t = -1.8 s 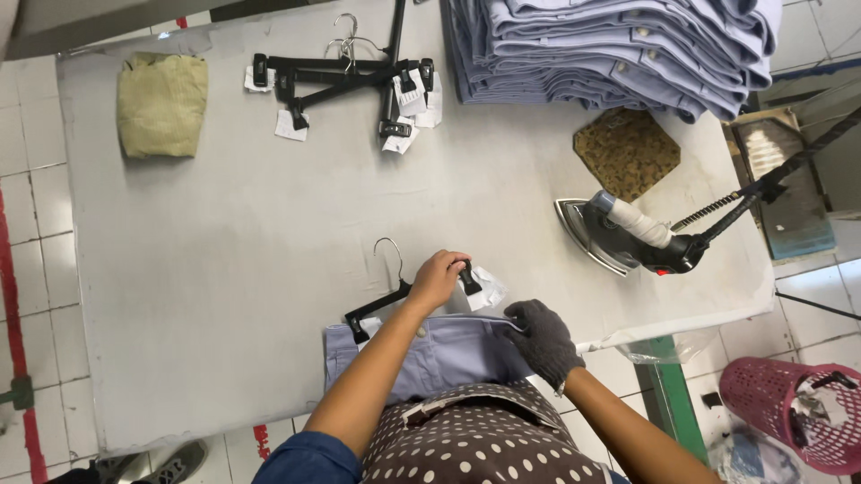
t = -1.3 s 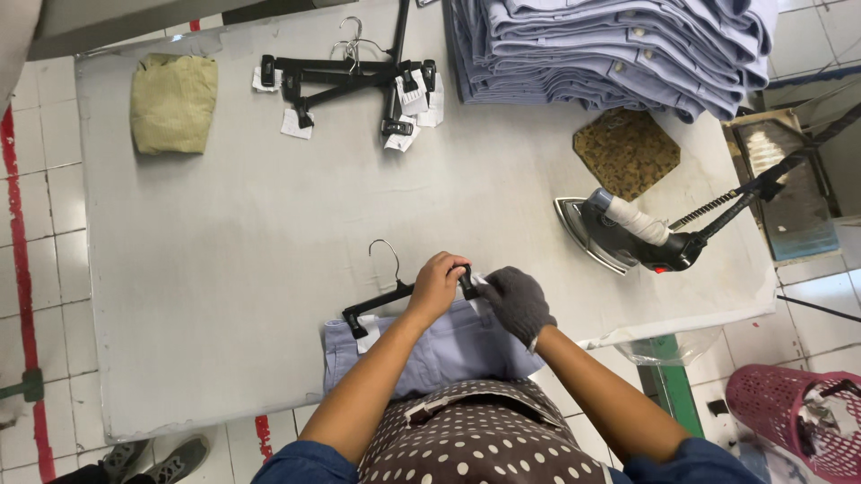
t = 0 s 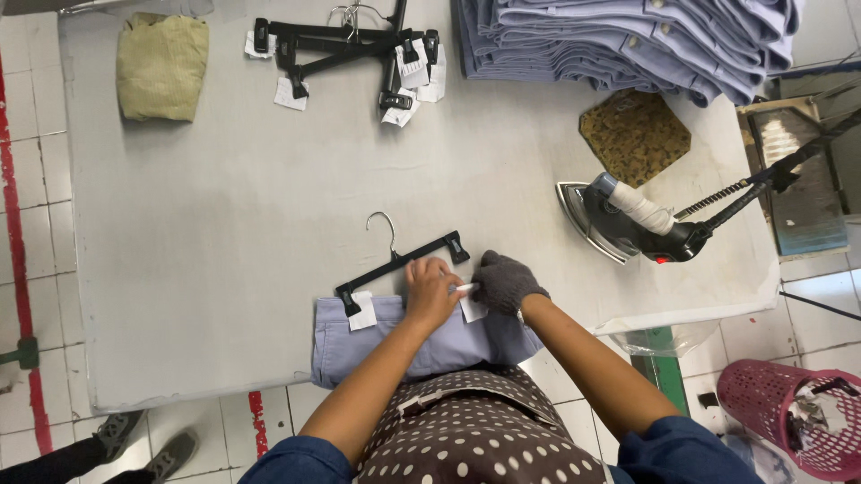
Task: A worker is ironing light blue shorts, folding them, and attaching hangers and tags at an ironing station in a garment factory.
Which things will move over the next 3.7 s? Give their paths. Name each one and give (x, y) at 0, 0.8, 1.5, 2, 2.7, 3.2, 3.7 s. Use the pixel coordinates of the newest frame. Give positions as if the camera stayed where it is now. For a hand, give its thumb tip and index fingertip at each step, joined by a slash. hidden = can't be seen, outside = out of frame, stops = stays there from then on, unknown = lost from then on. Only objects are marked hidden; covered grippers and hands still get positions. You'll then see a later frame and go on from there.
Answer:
light blue shorts: (424, 339) (428, 335) (429, 345) outside outside outside outside
black clip hanger: (400, 262) (402, 280) (406, 312) outside outside outside outside
white paper tag: (471, 302) (477, 307) (483, 319) (180, 320) outside hidden hidden
steam iron: (623, 222) (623, 222) (623, 222) (534, 256) (347, 452) (497, 384) outside
left hand: (465, 296)/(459, 283) (480, 275)/(476, 269) (403, 331)/(399, 308) outside outside unknown
right hand: (475, 302)/(473, 292) (489, 304)/(492, 303) (545, 259)/(551, 234) (527, 268)/(533, 266) outside (453, 420)/(432, 391) outside

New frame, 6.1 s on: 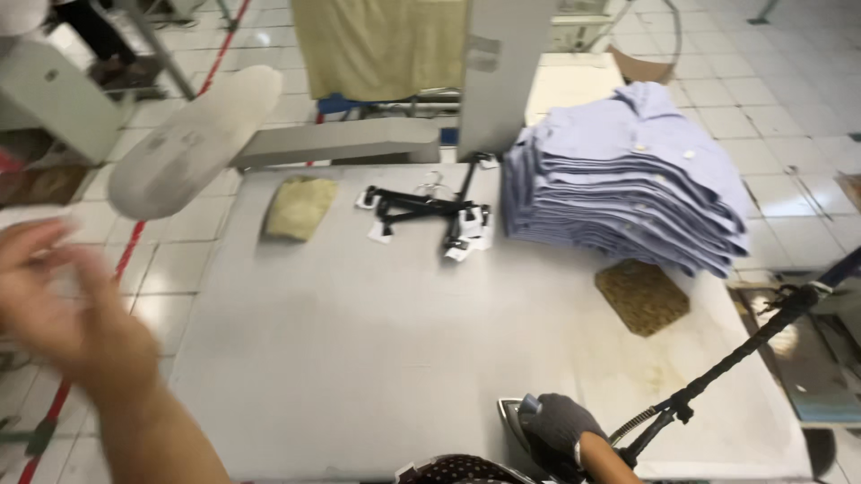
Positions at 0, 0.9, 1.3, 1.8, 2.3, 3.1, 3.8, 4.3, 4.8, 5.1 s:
steam iron: (535, 430) (705, 388) stops
light blue shorts: (632, 134) (737, 128) (555, 224) (433, 351) (449, 191) (460, 336) (467, 327) (450, 326) stops
left hand: (186, 219)/(178, 206) (635, 155)/(649, 150) (391, 191)/(408, 182) (397, 473)/(389, 466) (363, 219)/(344, 166) (450, 367)/(460, 350) (508, 340)/(530, 333) (476, 317)/(468, 307) (510, 314)/(503, 313) (533, 328)/(527, 326)
right hand: (527, 421)/(534, 432) (743, 307)/(740, 299) (579, 340)/(571, 335) (530, 423)/(540, 408) (581, 220)/(605, 198) (517, 434)/(517, 437) (528, 415)/(539, 413) (517, 321)/(523, 336) (527, 356)/(545, 362) (520, 436)/(535, 430)

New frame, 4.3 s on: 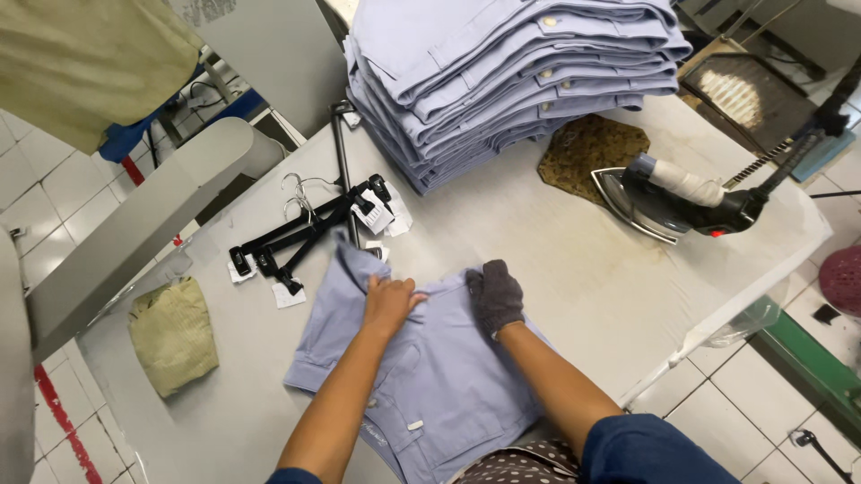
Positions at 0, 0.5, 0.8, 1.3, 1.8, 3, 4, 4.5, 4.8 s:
steam iron: (666, 199) (666, 199) (666, 199) (666, 199) (666, 199) (605, 332) (637, 304) (510, 336) (519, 291)
light blue shorts: (417, 363) (422, 354) (414, 343) (420, 361) (431, 363) (424, 360) (420, 360) (411, 351) (426, 353)
left hand: (429, 304)/(414, 299) (456, 271)/(449, 275) (486, 269)/(480, 270) (543, 392)/(537, 358) (566, 376)/(544, 345) (432, 455)/(412, 456) (464, 374)/(456, 364) (480, 283)/(490, 282) (432, 287)/(424, 286)
right hand: (469, 281)/(485, 284) (507, 312)/(523, 295) (555, 376)/(560, 353) (560, 371)/(558, 358) (591, 345)/(580, 328) (613, 392)/(600, 363) (637, 339)/(613, 314) (502, 358)/(500, 335) (500, 300)/(508, 279)

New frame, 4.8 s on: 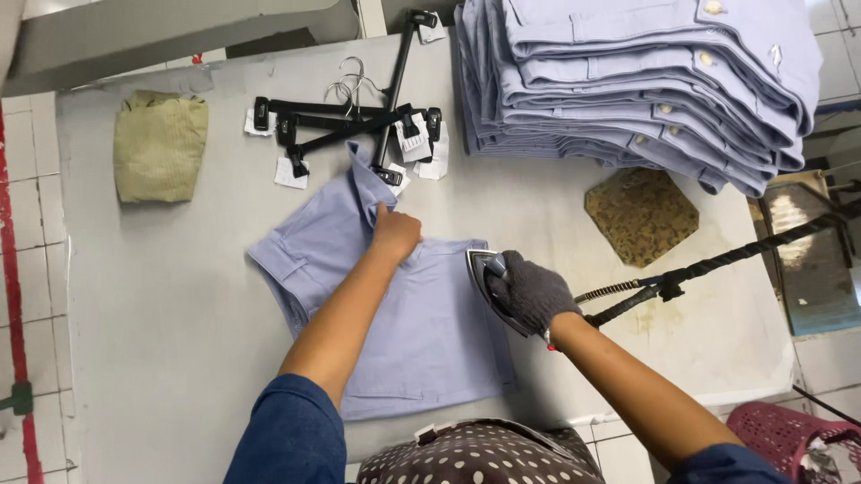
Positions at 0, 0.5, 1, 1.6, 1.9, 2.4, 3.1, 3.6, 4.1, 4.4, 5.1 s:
steam iron: (509, 289) (490, 283) (616, 344) (481, 295) (483, 350) (524, 360) (500, 340) (595, 289) (613, 292) stops
light blue shorts: (390, 296) (388, 301) (389, 298) (381, 295) (382, 291) (385, 293) (386, 295) (389, 301) (368, 433) (389, 440) outside
left hand: (428, 241)/(421, 236) (410, 234)/(406, 233) (493, 287)/(483, 253) (331, 342)/(318, 353) (334, 347)/(327, 360) (330, 348)/(323, 362) (335, 367)/(330, 371) (349, 402)/(333, 392) outside (290, 463)/(290, 448) unknown
right hand: (491, 288)/(507, 273) (472, 286)/(487, 272) (598, 333)/(622, 319) (462, 302)/(475, 281) (461, 394)/(458, 364) (506, 413)/(498, 385) (482, 362)/(483, 333) (573, 268)/(582, 238) (498, 370)/(499, 370) (468, 366)/(478, 368) outside

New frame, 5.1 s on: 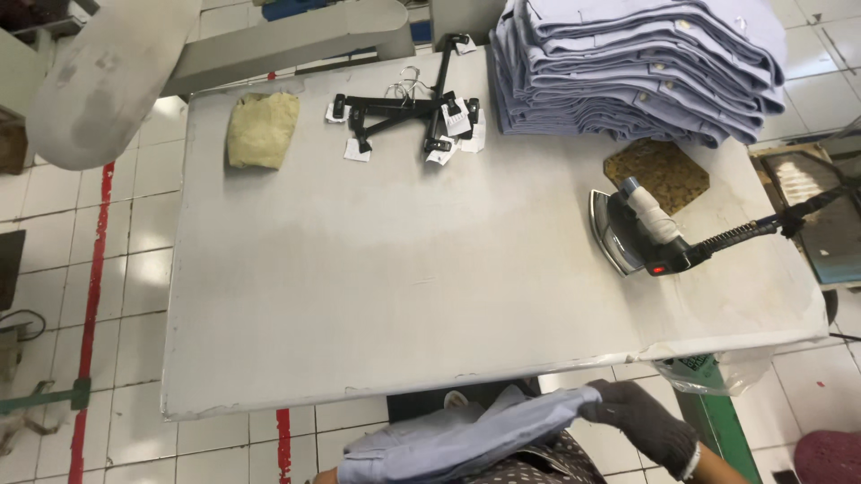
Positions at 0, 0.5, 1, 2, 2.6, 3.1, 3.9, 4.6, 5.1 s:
steam iron: (635, 231) (635, 231) (635, 231) (635, 231) (635, 231) (635, 231) (635, 231) (607, 234) (521, 314)
light blue shorts: (464, 437) (432, 316) (434, 308) (443, 304) (439, 308) (450, 307) (439, 307) (437, 311) (433, 319)
right hand: (571, 405)/(564, 410) (496, 229)/(501, 232) (511, 320)/(519, 296) (538, 327)/(538, 328) (528, 340)/(530, 323) (529, 327)/(546, 300) (532, 334)/(535, 334) (587, 227)/(606, 213) (514, 346)/(501, 327)

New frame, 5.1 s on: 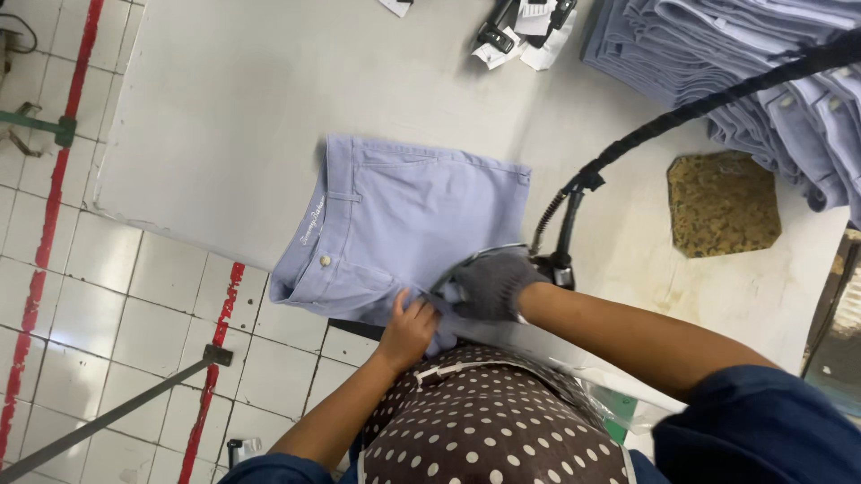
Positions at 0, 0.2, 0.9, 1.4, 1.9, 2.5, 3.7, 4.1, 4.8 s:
steam iron: (487, 280) (533, 278) (577, 299) (508, 210) (561, 210) (463, 179) (456, 268) (632, 280) (495, 388)
light blue shorts: (401, 235) (404, 234) (409, 235) (397, 236) (401, 234) (402, 237) (400, 234) (400, 230) (171, 433)
left hand: (442, 329)/(440, 320) (439, 327)/(433, 334) (460, 316)/(447, 312) (449, 179)/(450, 149) (367, 154)/(353, 130) (354, 158)/(354, 175) (338, 201)/(332, 206) (327, 296)/(313, 287) outside/(38, 477)
right hand: (457, 312)/(458, 284) (508, 329)/(508, 301) (554, 339)/(555, 313) (501, 215)/(520, 198) (546, 209)/(569, 196) (460, 192)/(483, 179) (442, 295)/(450, 273) (592, 262)/(616, 236) (303, 439)/(283, 439)

